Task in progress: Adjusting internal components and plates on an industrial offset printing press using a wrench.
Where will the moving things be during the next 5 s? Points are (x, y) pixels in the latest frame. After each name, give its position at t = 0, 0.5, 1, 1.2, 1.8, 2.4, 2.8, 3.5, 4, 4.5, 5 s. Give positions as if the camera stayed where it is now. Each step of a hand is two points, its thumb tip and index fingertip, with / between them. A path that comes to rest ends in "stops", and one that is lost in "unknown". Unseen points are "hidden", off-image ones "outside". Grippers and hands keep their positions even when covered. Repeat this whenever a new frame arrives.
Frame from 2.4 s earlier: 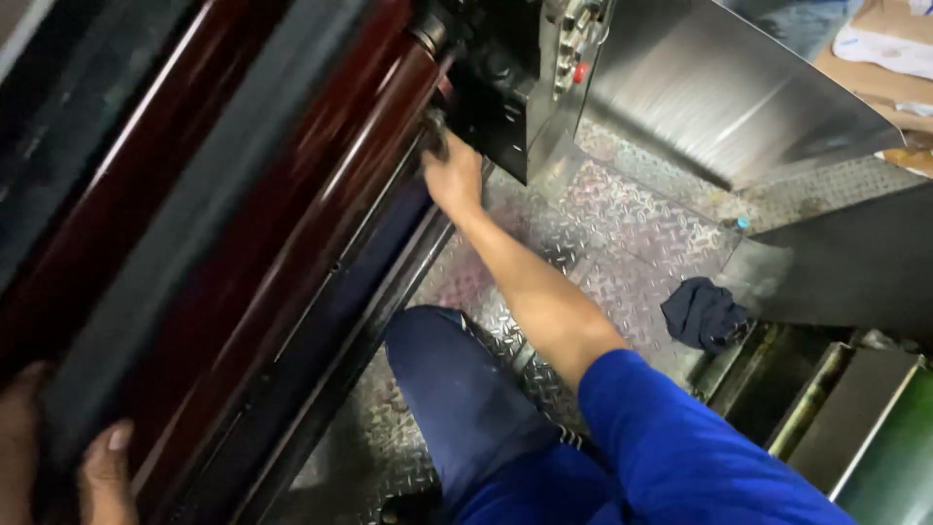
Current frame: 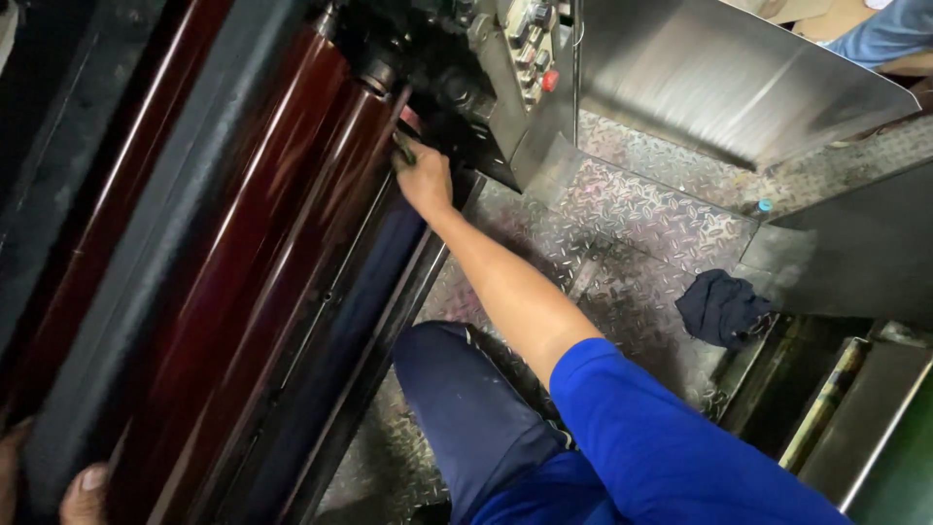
small green open-end wrench: (404, 147) (459, 245) (414, 265) (404, 328) (339, 412) (298, 381) (291, 432) (296, 470) (285, 441) (298, 400) (291, 398)
right hand: (396, 154)/(397, 129) (448, 258)/(460, 242) (424, 273)/(417, 265) (413, 330)/(410, 327) (346, 413)/(347, 408) (303, 381)/(309, 382) (281, 433)/(287, 429) (295, 474)/(303, 474) (275, 443)/(283, 442) (306, 419)/(287, 393) (285, 413)/(294, 401)

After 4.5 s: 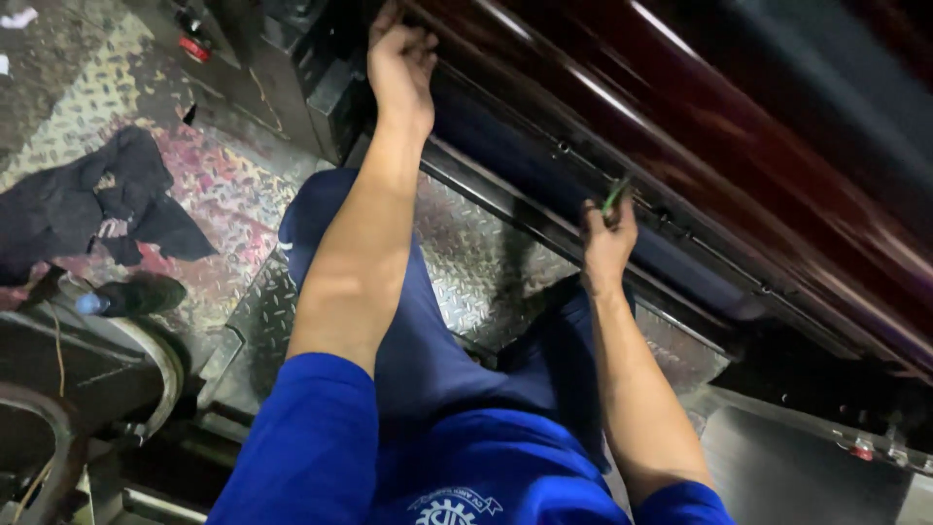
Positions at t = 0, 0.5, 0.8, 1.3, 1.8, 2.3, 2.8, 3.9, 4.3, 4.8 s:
small green open-end wrench: (612, 200) (618, 193) (619, 192) (610, 190) (614, 191) (616, 194) (611, 199) (613, 188) (685, 277) (705, 321)
left hand: (408, 33)/outside (400, 27)/outside (400, 32)/(400, 5) (399, 36)/(395, 4) (397, 37)/(397, 8) (393, 38)/(397, 14) (392, 34)/(394, 9) outside (529, 86)/(530, 64) (697, 224)/(687, 211)
right hand: (589, 205)/(614, 179) (602, 182)/(601, 184) (630, 192)/(634, 177) (602, 179)/(611, 179) (607, 183)/(628, 175) (608, 178)/(622, 179) (602, 188)/(619, 181) (603, 179)/(603, 176) (688, 264)/(695, 268) (701, 312)/(701, 312)

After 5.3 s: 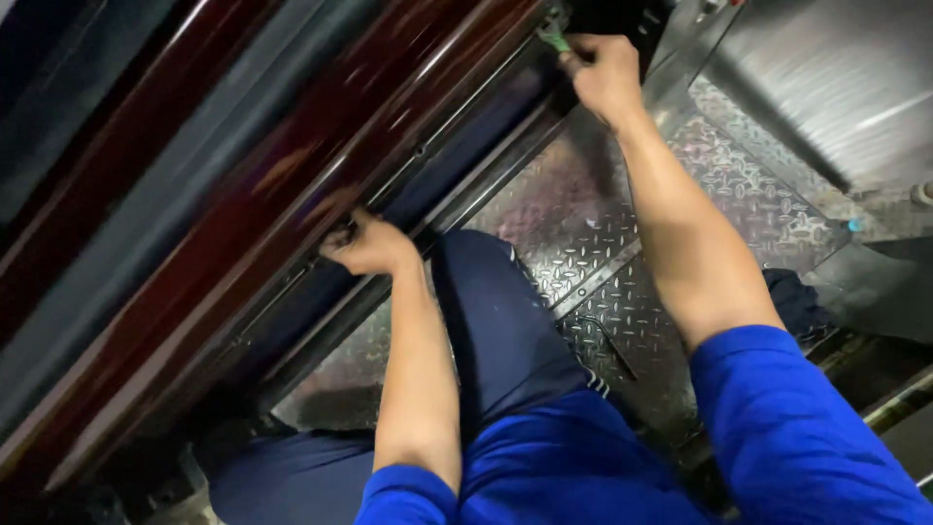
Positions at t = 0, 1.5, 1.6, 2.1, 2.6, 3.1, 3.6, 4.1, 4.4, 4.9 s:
small green open-end wrench: (560, 42) (572, 46) (568, 40) (577, 43) (562, 30) (562, 30) outside (585, 20) (552, 40) (531, 56)
left hand: (352, 206)/(345, 231) (359, 213)/(344, 225) (363, 216)/(345, 225) (366, 219)/(346, 224) (362, 224)/(345, 226) (360, 225)/(340, 225) (368, 224)/(350, 225) (368, 224)/(349, 224) (358, 229)/(346, 230) (348, 211)/(334, 233)
right hand: (564, 56)/(567, 40) (541, 49)/(565, 8) (544, 27)/(560, 36) (558, 24)/outside (559, 28)/(550, 32) (566, 40)/(558, 55) (576, 3)/(585, 27) (540, 29)/(555, 4) (522, 39)/(532, 22) (505, 58)/(527, 25)

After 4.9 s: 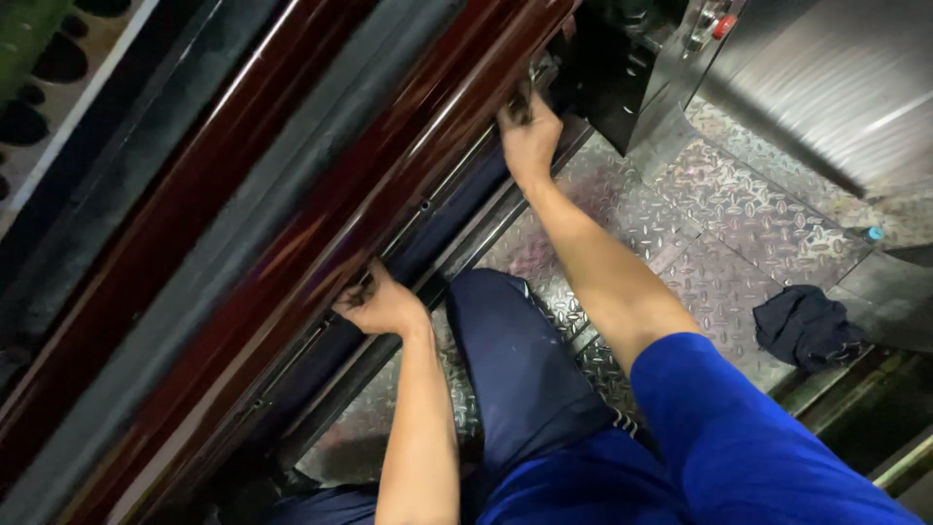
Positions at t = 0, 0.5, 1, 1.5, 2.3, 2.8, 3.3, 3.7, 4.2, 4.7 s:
small green open-end wrench: (526, 99) (537, 90) (535, 94) (544, 89) (572, 126) (566, 73) (644, 139) (616, 120) (575, 57) (581, 83)
left hand: (369, 258)/(358, 280) (369, 254)/(357, 276) (357, 262)/(352, 278) (361, 257)/(354, 269) (366, 261)/(348, 270) (373, 358)/(354, 357) (366, 367)/(346, 368) (366, 371)/(350, 369) (368, 381)/(354, 378) (371, 376)/(362, 373)
right hand: (502, 103)/(519, 72) (505, 99)/(521, 80) (505, 97)/(513, 82) (507, 92)/(521, 70) (558, 123)/(550, 119) (573, 83)/(576, 87) (631, 144)/(644, 142) (619, 136)/(623, 132) (584, 76)/(587, 64) (559, 38)/(556, 23)

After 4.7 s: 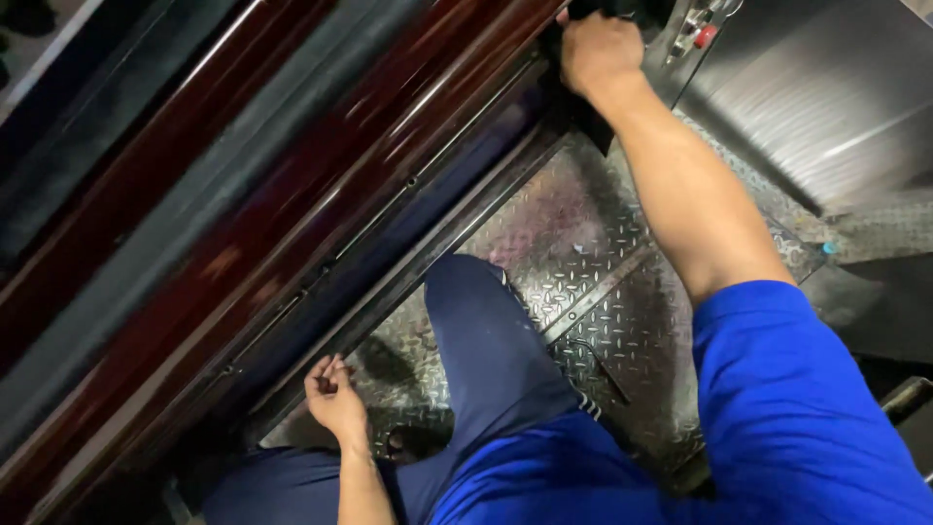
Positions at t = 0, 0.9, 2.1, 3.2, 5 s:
small green open-end wrench: (590, 99) (593, 145) (644, 307) hidden hidden
black L-shaped hex key: (606, 373) (606, 373) hidden hidden (525, 436)
left hand: (338, 366)/(329, 362) (340, 361)/(331, 355) (322, 358)/(320, 353) (169, 475)/(171, 468) unknown
right hand: (576, 50)/(575, 35) (595, 148)/(603, 136) (643, 302)/(645, 320) (624, 331)/(626, 335) (547, 397)/(563, 395)

